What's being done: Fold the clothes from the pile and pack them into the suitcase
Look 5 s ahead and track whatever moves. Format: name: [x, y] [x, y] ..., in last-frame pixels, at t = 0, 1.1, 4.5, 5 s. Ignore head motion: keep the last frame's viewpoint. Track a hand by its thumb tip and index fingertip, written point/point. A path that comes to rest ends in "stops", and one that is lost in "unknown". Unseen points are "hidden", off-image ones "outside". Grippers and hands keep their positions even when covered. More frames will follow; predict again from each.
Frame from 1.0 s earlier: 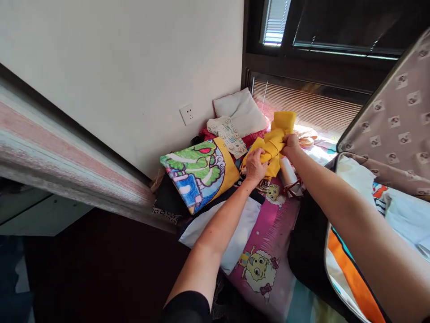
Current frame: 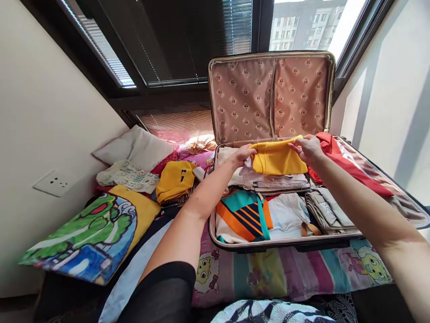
left hand: [257, 155]/[259, 149] [262, 165]/[259, 157] [182, 212]/[179, 212] unknown
right hand: [291, 143]/[300, 135] [266, 166]/[269, 162] [267, 167]/[268, 156] [264, 174]/[265, 159]

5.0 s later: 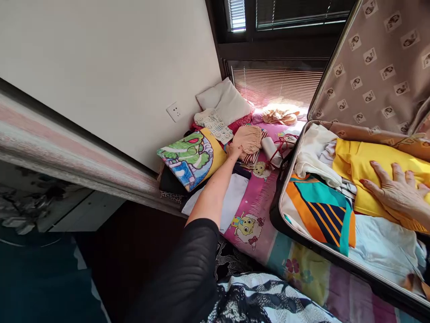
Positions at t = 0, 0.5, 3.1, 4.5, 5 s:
pale pink garment: [251, 139] [249, 137] [397, 247] [394, 259] hidden
red and white striped garment: [250, 158] [250, 158] [250, 158] hidden [244, 141]
right hand: [362, 178]/[369, 160] [361, 177]/[369, 161] outside unknown

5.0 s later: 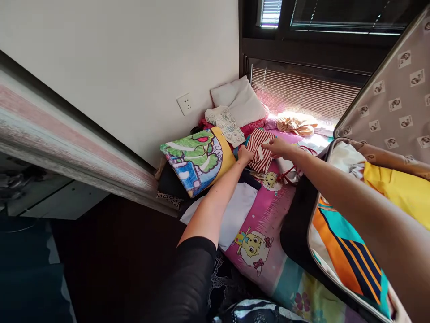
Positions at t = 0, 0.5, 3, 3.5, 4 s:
red and white striped garment: [260, 149] [265, 147] outside hidden hidden
blue floral garment: [242, 147] [242, 147] [258, 148] [263, 145] [268, 143]
left hand: [253, 154]/[248, 149] [257, 155]/[258, 146] [250, 159]/[245, 152] unknown
right hand: [257, 146]/[263, 150] [265, 144]/[259, 139] [281, 171]/[276, 172] unknown

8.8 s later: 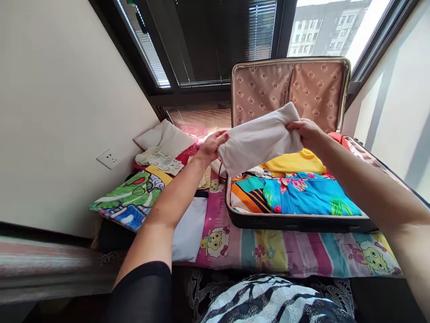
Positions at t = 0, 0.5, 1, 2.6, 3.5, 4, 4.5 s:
folded white garment: [259, 140] [277, 142] [268, 155] [268, 155] [268, 155] [268, 155] hidden
folded cream garment: [204, 175] [204, 175] [204, 175] [204, 175] [191, 163] [204, 152] [262, 156]
left hand: [232, 134]/[228, 133] [263, 130]/[260, 130] [258, 157]/[256, 145] [192, 176]/[190, 175] [188, 158]/[188, 154] [184, 127]/[190, 119] [238, 145]/[239, 142]
right hand: [284, 130]/[285, 125] [302, 139]/[301, 135] [281, 147]/[285, 138] [271, 153]/[276, 149] [270, 154]/[275, 150] [244, 141]/[230, 155] unknown

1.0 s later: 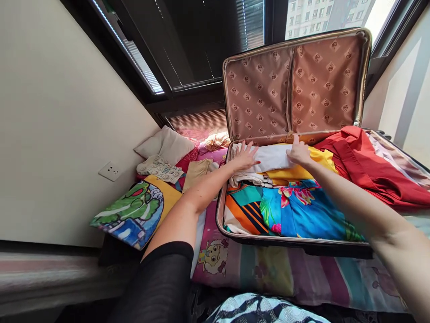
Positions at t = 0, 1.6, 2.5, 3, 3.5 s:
folded cream garment: [199, 173] [199, 173] [185, 173] [186, 167] [253, 169]
left hand: [258, 162]/[255, 148] [191, 184]/[190, 182] [182, 167]/[183, 163] [164, 140]/[171, 131] [223, 158]/[228, 151]
right hand: [283, 150]/[288, 138] [272, 157]/[279, 151] [271, 158]/[277, 152] [233, 150]/[221, 164] unknown

